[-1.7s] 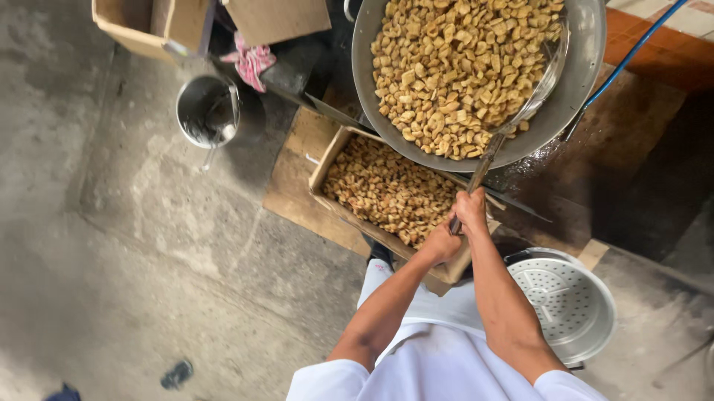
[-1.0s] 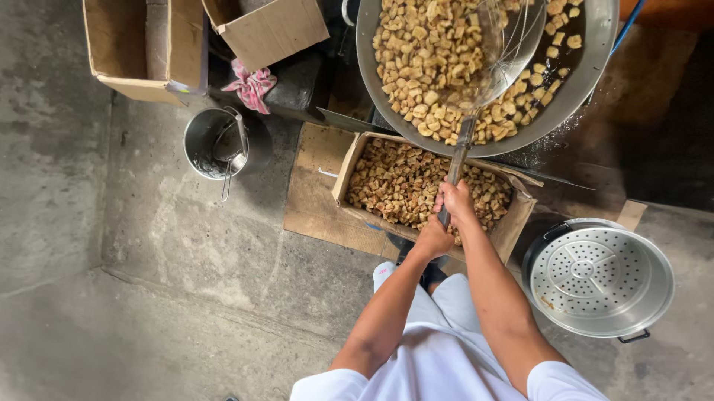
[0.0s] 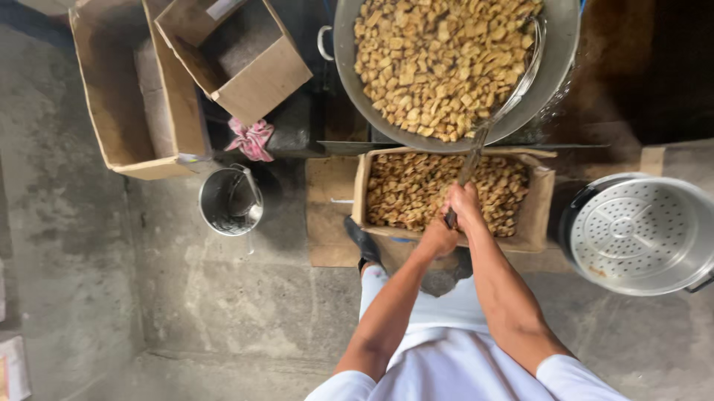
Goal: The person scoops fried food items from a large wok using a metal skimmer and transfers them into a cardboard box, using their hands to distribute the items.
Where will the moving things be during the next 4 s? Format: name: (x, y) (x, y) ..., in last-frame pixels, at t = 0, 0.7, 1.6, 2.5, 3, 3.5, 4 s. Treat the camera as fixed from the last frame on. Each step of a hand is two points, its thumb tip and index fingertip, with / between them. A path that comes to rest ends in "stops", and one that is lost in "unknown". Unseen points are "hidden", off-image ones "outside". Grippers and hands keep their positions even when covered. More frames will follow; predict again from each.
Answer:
long-handled metal wire skimmer: (501, 114) (443, 105) (467, 157) (363, 107) (390, 133) (434, 197) (394, 163)
left hand: (458, 224)/(451, 218) (397, 235)/(381, 220) (373, 262)/(373, 253) (271, 219)/(267, 207) (300, 249)/(301, 243) (305, 251)/(309, 243) (251, 217)/(256, 197)
right hand: (453, 185)/(454, 182) (392, 185)/(398, 177) (389, 213)/(398, 217) (286, 173)/(299, 166) (314, 199)/(325, 200) (341, 222)/(345, 224) (289, 181)/(303, 177)

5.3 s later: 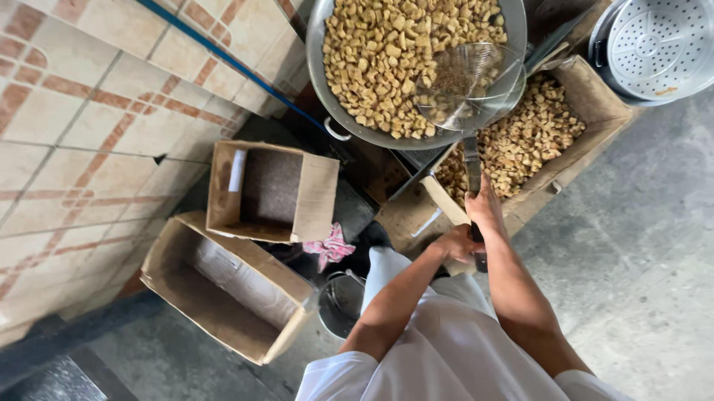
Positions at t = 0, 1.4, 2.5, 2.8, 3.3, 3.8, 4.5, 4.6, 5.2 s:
long-handled metal wire skimmer: (470, 125) (451, 48) (451, 79) (461, 87) (471, 89) (478, 65) (468, 56) (457, 48) (425, 68)
left hand: (488, 249)/(481, 245) (430, 156)/(429, 147) (438, 157)/(433, 147) (440, 155)/(437, 146) (434, 140)/(431, 136) (429, 138)/(430, 137) (430, 140)/(429, 141) (430, 140)/(429, 139) (416, 146)/(416, 141)
right hand: (470, 191)/(488, 171) (489, 96)/(493, 83) (521, 122)/(519, 108) (515, 123)/(512, 106) (559, 124)/(553, 110) (531, 116)/(534, 99) (507, 111)/(513, 97) (489, 99)/(492, 84) (465, 113)/(465, 102)

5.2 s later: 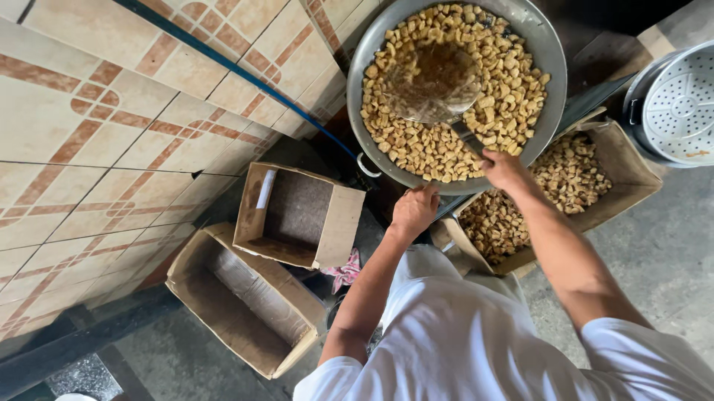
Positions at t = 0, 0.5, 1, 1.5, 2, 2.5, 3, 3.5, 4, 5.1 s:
long-handled metal wire skimmer: (453, 115) (462, 123) (504, 140) (489, 141) (557, 87) (523, 126) (496, 129) (513, 116) (557, 66) (515, 81)
left hand: (435, 195)/(435, 189) (449, 199)/(446, 195) (482, 206)/(480, 204) (573, 234)/(549, 217) (604, 243)/(607, 224) (527, 245)/(513, 241) (536, 276)/(509, 263) (561, 233)/(532, 225) (638, 201)/(607, 192) (606, 193)/(576, 188)
right hand: (484, 166)/(485, 154) (516, 182)/(515, 166) (581, 191)/(574, 173) (513, 199)/(513, 198) (567, 180)/(583, 156) (499, 205)/(508, 197) (498, 219)/(505, 219) (518, 193)/(523, 190) (581, 154)/(587, 131) (551, 160)/(556, 154)

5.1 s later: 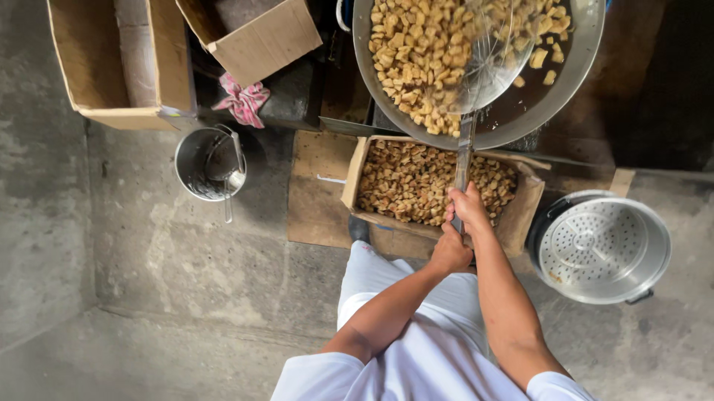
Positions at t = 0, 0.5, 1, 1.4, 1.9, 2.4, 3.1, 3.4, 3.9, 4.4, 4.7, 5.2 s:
long-handled metal wire skimmer: (473, 100) (538, 70) (586, 33) (547, 67) (519, 70) (555, 14) outside outside outside outside outside outside
left hand: (467, 246)/(450, 228) (596, 215)/(572, 205) (616, 156)/(610, 159) (607, 208)/(584, 202) (614, 201)/(580, 198) (713, 174)/(639, 152) (598, 147)/(566, 135) (603, 161)/(568, 146) (564, 175)/(532, 164) (573, 170)/(545, 161) (558, 119)/(551, 117) (548, 124)/(541, 126)
right hand: (449, 191)/(456, 189) (546, 171)/(551, 164) (577, 111)/(589, 99) (559, 163)/(559, 154) (554, 165)/(549, 151) (616, 107)/(617, 85) outside outside outside (609, 1)/outside outside outside

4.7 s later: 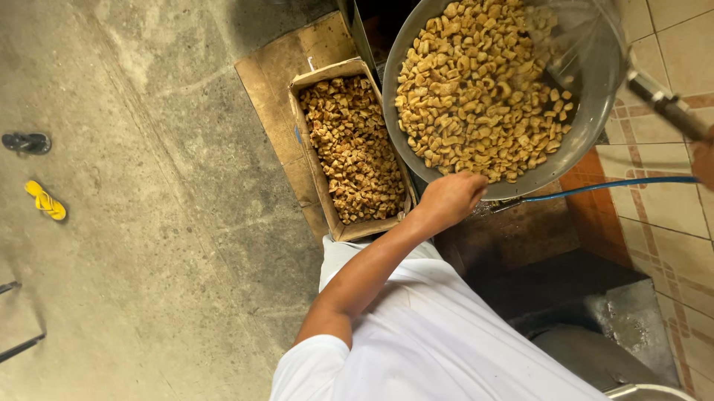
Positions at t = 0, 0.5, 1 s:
long-handled metal wire skimmer: (617, 65) (552, 68) (564, 132)
left hand: (485, 191)/(483, 187) (476, 191)/(472, 189) (440, 203)/(437, 200)
right hand: (643, 140)/(656, 140) (618, 107)/(623, 105) (621, 217)/(633, 213)

